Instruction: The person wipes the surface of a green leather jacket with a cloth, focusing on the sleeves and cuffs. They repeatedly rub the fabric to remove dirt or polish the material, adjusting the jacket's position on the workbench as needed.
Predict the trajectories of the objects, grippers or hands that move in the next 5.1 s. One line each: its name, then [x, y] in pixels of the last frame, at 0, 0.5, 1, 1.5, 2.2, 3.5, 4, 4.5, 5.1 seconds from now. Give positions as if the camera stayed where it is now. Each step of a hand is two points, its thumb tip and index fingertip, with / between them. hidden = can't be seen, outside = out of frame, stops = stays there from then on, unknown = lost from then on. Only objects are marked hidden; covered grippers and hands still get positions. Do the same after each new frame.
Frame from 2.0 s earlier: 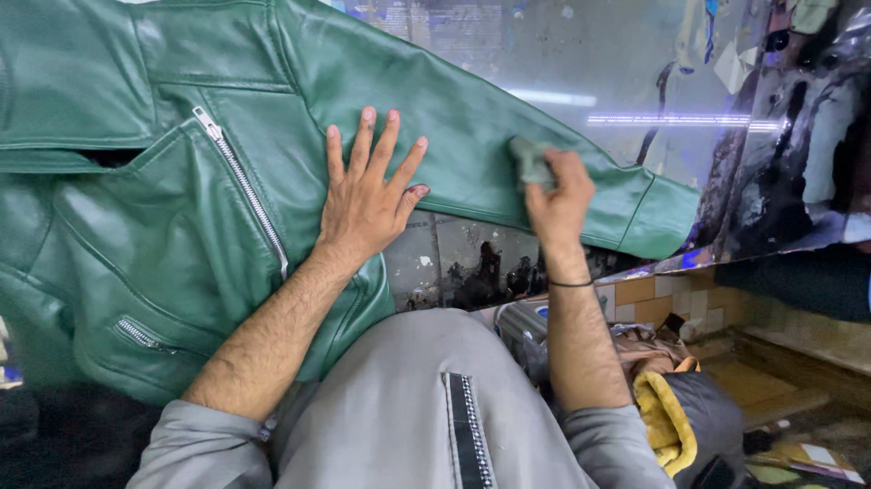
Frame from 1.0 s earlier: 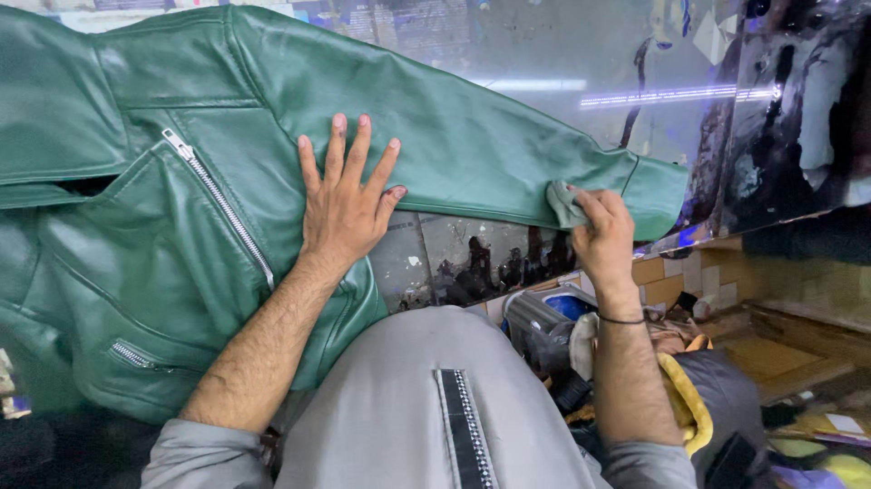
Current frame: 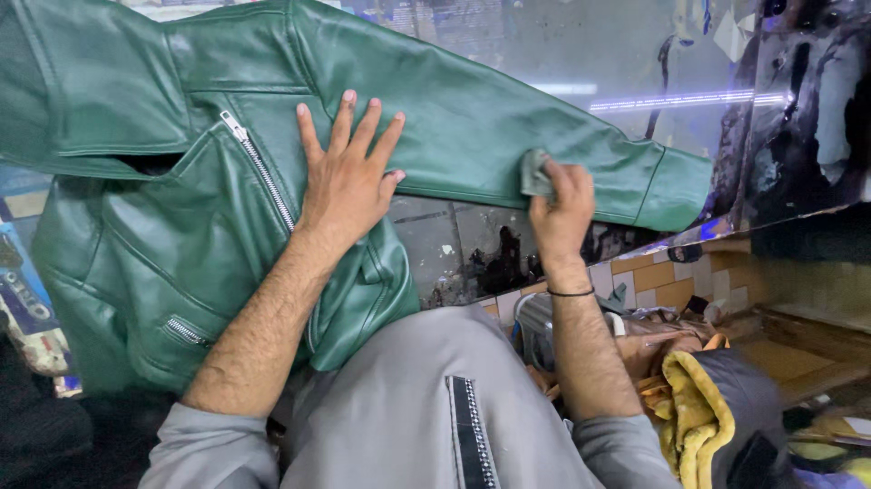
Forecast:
green leather jacket: [306, 163] [314, 159] [312, 149] [310, 141] [311, 142] [331, 151] [423, 166] [485, 176] [490, 151]
grey-green wiping cloth: [536, 174] [559, 160] [479, 186] [509, 111] [485, 134] [488, 178] [530, 197] [758, 231] outside
left hand: [402, 179]/[401, 119] [438, 129]/[438, 92] [484, 61]/[477, 55] [481, 60]/[475, 57] [483, 64]/[480, 56] [449, 114]/[463, 76] unknown
right hand: [544, 194]/[545, 162] [554, 165]/[570, 150] [506, 197]/[493, 169] [511, 131]/[515, 99] [513, 143]/[510, 116] [505, 197]/[506, 162] [522, 222]/[528, 190] [762, 233]/[773, 218] outside

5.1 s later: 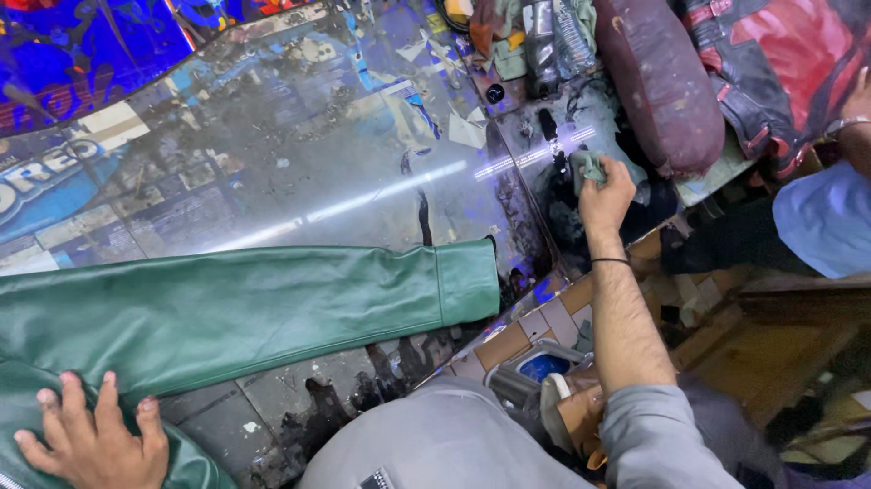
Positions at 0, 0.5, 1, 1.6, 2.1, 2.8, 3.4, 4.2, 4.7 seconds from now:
green leather jacket: [191, 333] [188, 339] [174, 342] [83, 383] [120, 384] [26, 397] [12, 411] outside outside
grey-green wiping cloth: [588, 168] [575, 206] [560, 220] [557, 213] [494, 227] [376, 254] [245, 299] [147, 333] [125, 302]
left hand: [143, 401]/[109, 387] [133, 402]/[102, 387] [136, 404]/[108, 389] [144, 383]/[100, 361] [165, 376]/[72, 351] [46, 422]/[52, 375] [63, 408]/[76, 372] [61, 399]/[10, 336] [67, 403]/[4, 335]
right hand: [584, 174]/[593, 163] [580, 217]/[576, 202] [573, 215]/[559, 201] [566, 214]/[562, 197] [502, 217]/[504, 203] [377, 253]/[380, 236] [249, 298]/[251, 279] [131, 341]/[137, 323] [116, 317]/[119, 301]

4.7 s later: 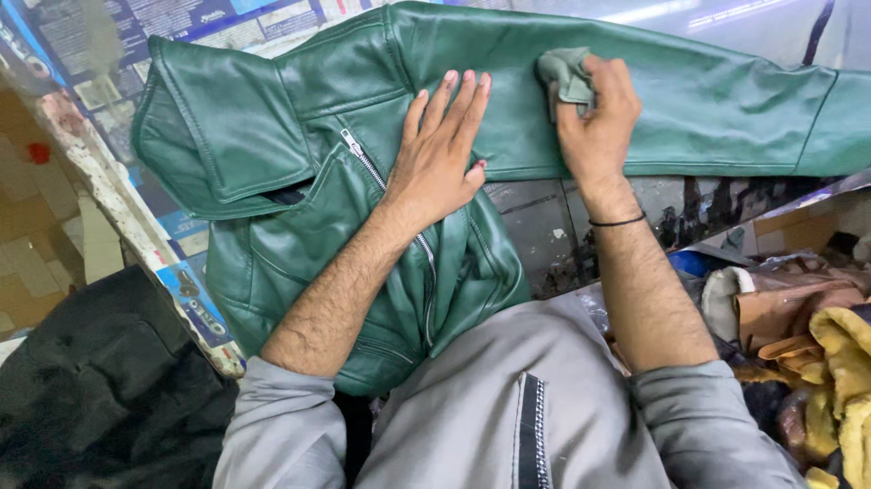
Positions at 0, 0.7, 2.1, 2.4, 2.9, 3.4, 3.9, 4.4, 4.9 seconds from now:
green leather jacket: [442, 163] [448, 159] [460, 165] [461, 155] [461, 154] [478, 152] [495, 155] [503, 155] [494, 158]
grey-green wiping cloth: [566, 79] [518, 156] [548, 90] [512, 108] [517, 113] [511, 84] [511, 57] [499, 66] [569, 146]
left hand: [480, 167]/[484, 77] [478, 169]/[483, 69] [433, 63]/[428, 2] [434, 19]/outside [420, 30]/outside [433, 49]/outside [430, 57]/outside [438, 65]/[413, 2] [539, 190]/[527, 159]
right hand: [544, 93]/[562, 76] [519, 154]/[536, 132] [550, 102]/[547, 72] [549, 109]/[508, 87] [536, 101]/[498, 98] [539, 84]/[526, 55] [532, 71]/[510, 41] [531, 66]/[496, 47] [586, 140]/[581, 111]

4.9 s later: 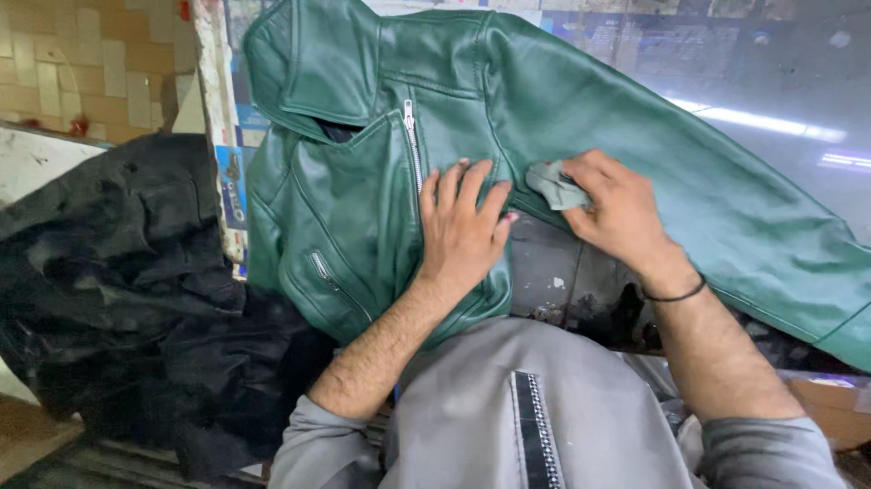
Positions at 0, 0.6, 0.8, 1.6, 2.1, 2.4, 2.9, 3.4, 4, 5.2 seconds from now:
green leather jacket: [476, 170] [480, 185] [480, 181] [470, 189] [460, 185] [452, 176] [448, 169] [438, 161] [455, 176] [471, 222]
grey-green wiping cloth: [555, 185] [550, 113] [577, 168] [597, 222] [615, 239] [591, 236] [635, 244] [536, 155] [607, 210] [808, 292]
left hand: [509, 216]/[506, 181] [496, 221]/[507, 191] [487, 226]/[507, 198] [480, 220]/[499, 200] [480, 225]/[494, 196] [473, 221]/[488, 190] [465, 216]/[484, 186] [472, 211]/[477, 184] [509, 73]/[517, 28] [524, 92]/[515, 81]
right hand: [574, 184]/[577, 155] [577, 108]/[578, 85] [581, 167]/[591, 149] [589, 222]/[607, 214] [598, 224]/[615, 222] [586, 229]/[600, 225] [623, 238]/[639, 233] [557, 160]/[557, 133] [608, 226]/[628, 202] [801, 293]/[833, 289]

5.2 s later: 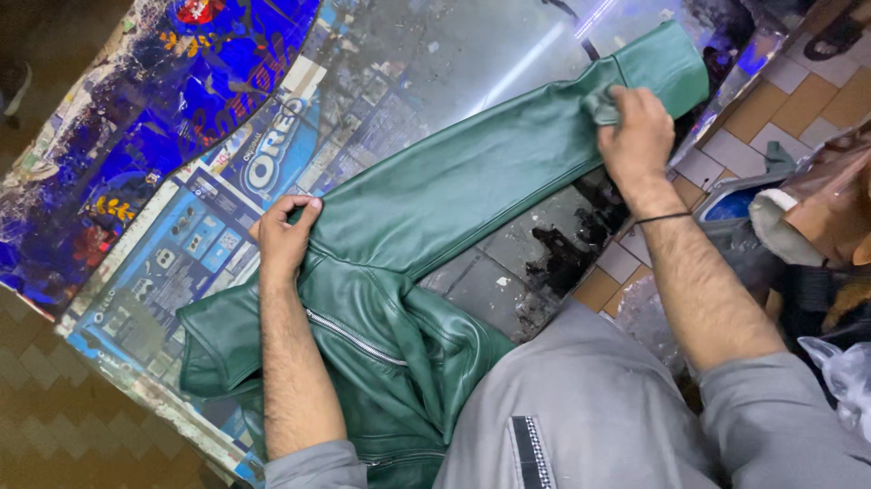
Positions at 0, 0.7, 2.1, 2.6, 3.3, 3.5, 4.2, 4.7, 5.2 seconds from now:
green leather jacket: [381, 292] [381, 282] [380, 250] [342, 231] [381, 206] [381, 218] [377, 234] [383, 240] [383, 243]
grey-green wiping cloth: [602, 106] [637, 109] outside [680, 70] [658, 3] outside [659, 9] [652, 49] [631, 23]
left hand: [318, 201]/[312, 201] [310, 203]/[305, 195] [543, 16]/[533, 8] [588, 130]/[588, 104] [646, 107]/[630, 57] [636, 102]/[619, 55] [644, 100]/[602, 43] [626, 91]/[602, 41] [635, 106]/[584, 54]
right hand: [601, 111]/[607, 90] [637, 121]/[649, 96] outside [683, 74]/[668, 58] outside outside [673, 13]/outside [671, 41]/[642, 28] [648, 31]/[623, 17]

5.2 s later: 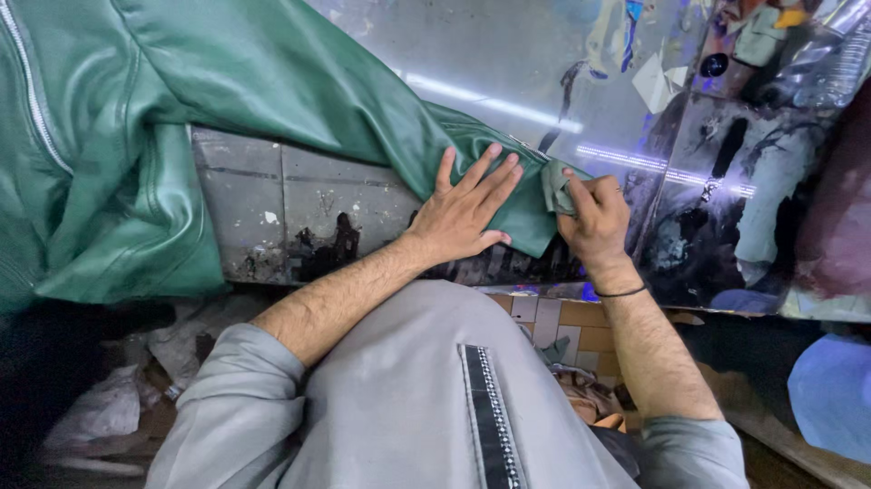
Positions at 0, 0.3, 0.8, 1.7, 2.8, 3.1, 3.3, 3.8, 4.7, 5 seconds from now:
green leather jacket: [170, 115] [169, 117] [163, 128] [179, 125] [186, 105] [174, 94] [172, 91] [164, 83] [188, 92] [178, 87]
grey-green wiping cloth: [557, 187] [538, 188] [560, 198] [514, 244] [531, 231] [513, 245] [551, 197] [533, 202] [562, 232] [561, 248]
left hand: [505, 243]/[516, 171] [505, 246]/[518, 175] [507, 245]/[519, 173] [487, 224]/[520, 174] [487, 225]/[523, 180] [490, 222]/[524, 176] [489, 220]/[524, 177] [484, 222]/[517, 175] [480, 227]/[512, 185] [485, 222]/[502, 189]
right hand: [558, 205]/[558, 178] [548, 207]/[541, 175] [562, 210]/[564, 182] [532, 252]/[523, 229] [544, 244]/[534, 216] [532, 265]/[518, 229] [562, 223]/[560, 186] [553, 217]/[541, 185] [569, 249]/[568, 222] [570, 265]/[571, 238]

